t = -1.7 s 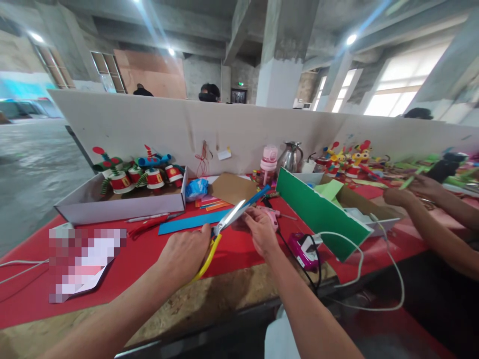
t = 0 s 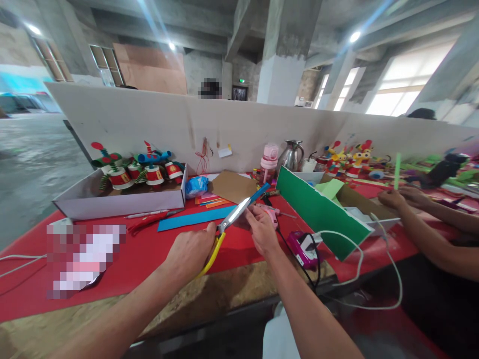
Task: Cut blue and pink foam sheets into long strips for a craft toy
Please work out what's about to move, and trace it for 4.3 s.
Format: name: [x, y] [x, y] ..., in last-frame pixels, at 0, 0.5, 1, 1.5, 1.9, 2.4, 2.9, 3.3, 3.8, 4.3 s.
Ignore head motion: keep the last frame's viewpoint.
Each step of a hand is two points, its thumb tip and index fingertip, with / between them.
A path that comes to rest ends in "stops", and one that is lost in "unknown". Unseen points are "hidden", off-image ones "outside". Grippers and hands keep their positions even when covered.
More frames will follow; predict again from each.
narrow blue foam strip: [249, 203] [251, 203] [248, 206] [251, 202] [252, 202] [254, 204] [239, 216] [248, 209] [242, 214] [160, 269]
right hand: [243, 208]/[239, 212] [249, 204]/[251, 208] [245, 208]/[245, 210] [244, 209]/[244, 211] [244, 209]/[243, 210] [250, 205]/[251, 208] [244, 209]/[244, 212] [244, 209]/[244, 211] [247, 207]/[246, 209] [244, 211]/[243, 213]

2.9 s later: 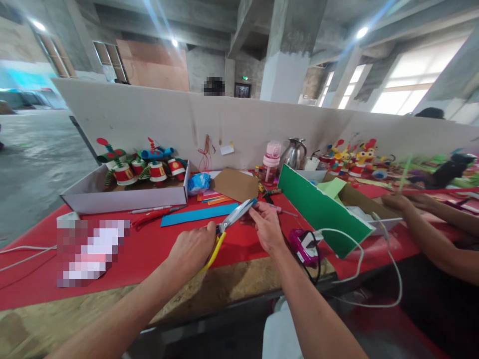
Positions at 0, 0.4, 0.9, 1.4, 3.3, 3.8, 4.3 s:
large scissors with yellow and red handles: [221, 229] [222, 229] [221, 230] [223, 229] hidden outside outside
narrow blue foam strip: [241, 212] [250, 205] [244, 211] [164, 262] [214, 220] [202, 236] [208, 220]
right hand: [247, 206]/[246, 208] [247, 206]/[246, 208] [249, 204]/[248, 206] [246, 207]/[245, 210] [259, 208]/[262, 208] [247, 210]/[252, 210] [246, 208]/[251, 210]

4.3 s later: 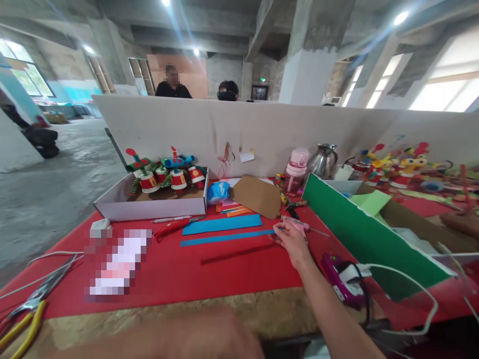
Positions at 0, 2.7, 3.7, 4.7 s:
narrow blue foam strip: [228, 237] [220, 243] [222, 239] [226, 239]
brown and white flat cardboard: [257, 196] [240, 162] [240, 164] [251, 160]
left hand: outside [246, 194]/[246, 188] [224, 160]/[226, 153] [239, 149]/[243, 141]
right hand: [270, 227]/[275, 228] [261, 248]/[257, 249] [258, 254]/[256, 257] [260, 255]/[257, 257]

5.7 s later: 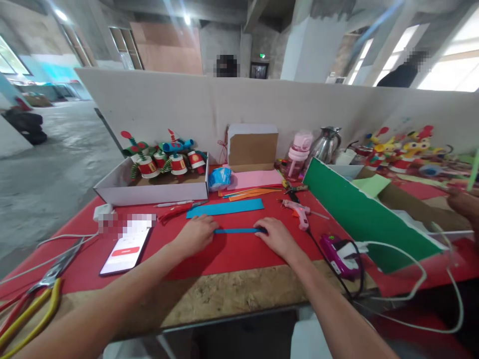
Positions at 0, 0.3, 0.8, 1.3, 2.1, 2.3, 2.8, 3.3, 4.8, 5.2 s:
narrow blue foam strip: [231, 230] [221, 244] [222, 233] [242, 206] stops
wide blue foam strip: [225, 207] [227, 207] [224, 184] [216, 250] [225, 248] [225, 247] [227, 246] stops
left hand: [209, 234]/[218, 232] [212, 222]/[216, 221] [204, 202]/[204, 206] [210, 266]/[216, 258] [212, 258]/[215, 261] [204, 256]/[208, 260] [194, 246]/[192, 255] [193, 246]/[192, 251] stops
right hand: [257, 234]/[253, 231] [256, 241]/[254, 239] [260, 229]/[257, 232] [275, 210]/[269, 197] [231, 254]/[229, 256] [240, 249]/[237, 253] [254, 238]/[256, 242] [254, 238]/[257, 242] [259, 235]/[261, 238] [259, 235]/[262, 238]

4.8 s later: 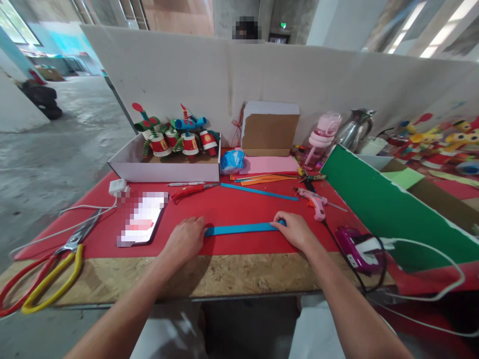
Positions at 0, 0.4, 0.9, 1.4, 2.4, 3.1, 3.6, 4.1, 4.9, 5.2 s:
wide blue foam strip: [241, 228] [241, 228] [242, 227] [245, 228] [246, 224] [244, 228] [233, 229] [232, 228] [229, 228] [233, 230]
left hand: [202, 226]/[202, 229] [203, 226]/[203, 229] [203, 226]/[203, 229] [202, 236]/[225, 226] [203, 236]/[220, 227] [199, 234]/[224, 225] [188, 227]/[199, 209] [179, 230]/[189, 222] [201, 270]/[192, 236] [224, 257]/[218, 230]
right hand: [272, 223]/[273, 226] [272, 223]/[274, 226] [274, 223]/[275, 224] [281, 226]/[281, 223] [218, 282]/[220, 238] [256, 248]/[260, 220] [223, 266]/[224, 231] unknown

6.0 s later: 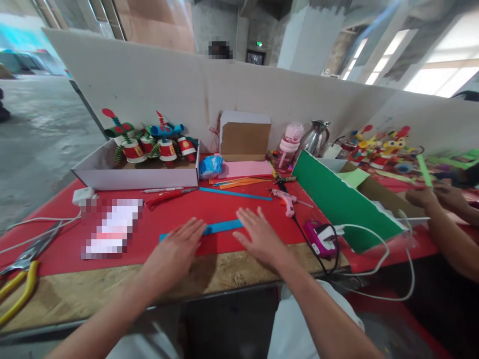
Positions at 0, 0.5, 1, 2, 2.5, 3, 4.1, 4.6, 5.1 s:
wide blue foam strip: [214, 228] [212, 231] [231, 232] [248, 230] [246, 226] [245, 227] [251, 232] stops
red utility knife: [165, 197] [165, 197] [165, 197] [165, 197] [174, 193] [170, 230] [179, 240] [179, 241] [186, 241]
left hand: [190, 245]/[205, 227] [199, 257]/[199, 238] [201, 254]/[201, 237] [210, 247]/[212, 235] [167, 196]/[174, 190] [155, 236]/[167, 227] [161, 249]/[183, 233] [161, 251]/[184, 234] [169, 251]/[189, 235]
right hand: [232, 233]/[235, 214] [240, 243]/[243, 224] [215, 251]/[213, 228] [210, 258]/[211, 228] [209, 234]/[205, 226] [212, 235]/[206, 232] [216, 232]/[202, 233] stops

